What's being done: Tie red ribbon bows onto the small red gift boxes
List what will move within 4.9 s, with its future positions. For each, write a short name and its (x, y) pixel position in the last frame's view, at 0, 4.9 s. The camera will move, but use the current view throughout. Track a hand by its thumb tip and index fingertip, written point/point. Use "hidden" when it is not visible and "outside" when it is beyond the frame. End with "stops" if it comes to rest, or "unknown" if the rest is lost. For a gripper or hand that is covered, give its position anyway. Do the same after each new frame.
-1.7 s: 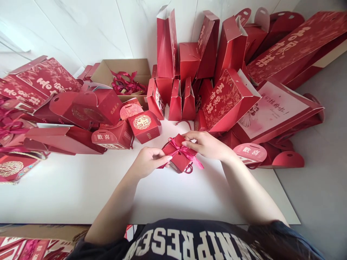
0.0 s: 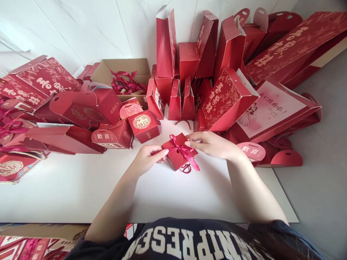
small red gift box with ribbon bow: (178, 152) (180, 162)
left hand: (169, 150)/(168, 158) (176, 159)/(175, 159)

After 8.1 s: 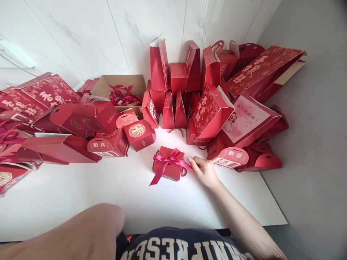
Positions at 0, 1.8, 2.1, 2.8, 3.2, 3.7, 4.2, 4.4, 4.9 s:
right hand: (190, 160)/(197, 171) (189, 161)/(197, 170) (189, 161)/(197, 170) (193, 156)/(194, 162) (181, 143)/(177, 146) (174, 155)/(177, 158) (176, 154)/(182, 161) stops

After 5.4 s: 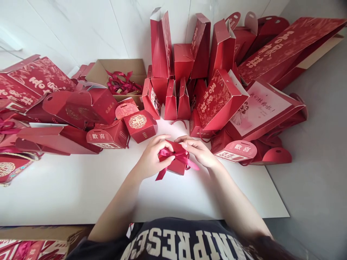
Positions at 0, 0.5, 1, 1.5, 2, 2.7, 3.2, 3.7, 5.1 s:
small red gift box with ribbon bow: (176, 157) (177, 155) (177, 150) (177, 150) (177, 153) stops
left hand: (173, 155)/(173, 151) (166, 158)/(166, 172) (167, 152)/(165, 162) (168, 153)/(165, 163) (159, 140)/(159, 136) (170, 143)/(166, 153) (168, 143)/(164, 152) (167, 143)/(162, 152) (167, 141)/(166, 151)
right hand: (183, 144)/(184, 155) (186, 142)/(181, 154) (188, 141)/(192, 151) (188, 140)/(191, 150) (189, 140)/(187, 150) (190, 138)/(188, 142) (187, 154)/(198, 166) (190, 153)/(194, 161) (191, 161)/(194, 173)

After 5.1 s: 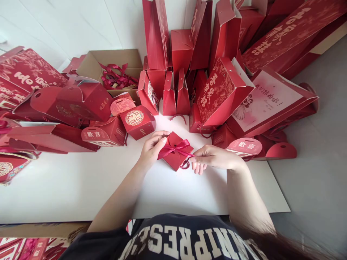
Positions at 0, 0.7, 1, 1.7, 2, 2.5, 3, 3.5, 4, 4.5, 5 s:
left hand: (165, 138)/(164, 149) (164, 138)/(169, 145) (163, 139)/(161, 150) (162, 139)/(159, 151) (161, 139)/(157, 151) (158, 136)/(156, 149) stops
right hand: (190, 159)/(193, 171) (184, 143)/(187, 149) (183, 143)/(189, 153) (185, 143)/(192, 153) (187, 143)/(189, 150) (186, 147)/(195, 156) (188, 148)/(192, 156) (189, 151)/(190, 159) (194, 148)/(193, 162) (188, 137)/(180, 136) (183, 150)/(185, 156)

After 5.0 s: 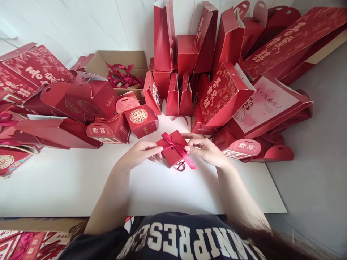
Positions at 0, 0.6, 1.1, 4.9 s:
small red gift box with ribbon bow: (173, 148) (174, 148) (175, 148) (171, 137)
left hand: (164, 148)/(161, 157) (162, 149)/(157, 158) (161, 140)/(154, 141) (170, 153)/(159, 122)
right hand: (186, 148)/(187, 154) (187, 144)/(191, 153) (188, 137)/(188, 148) (181, 152)/(183, 127)

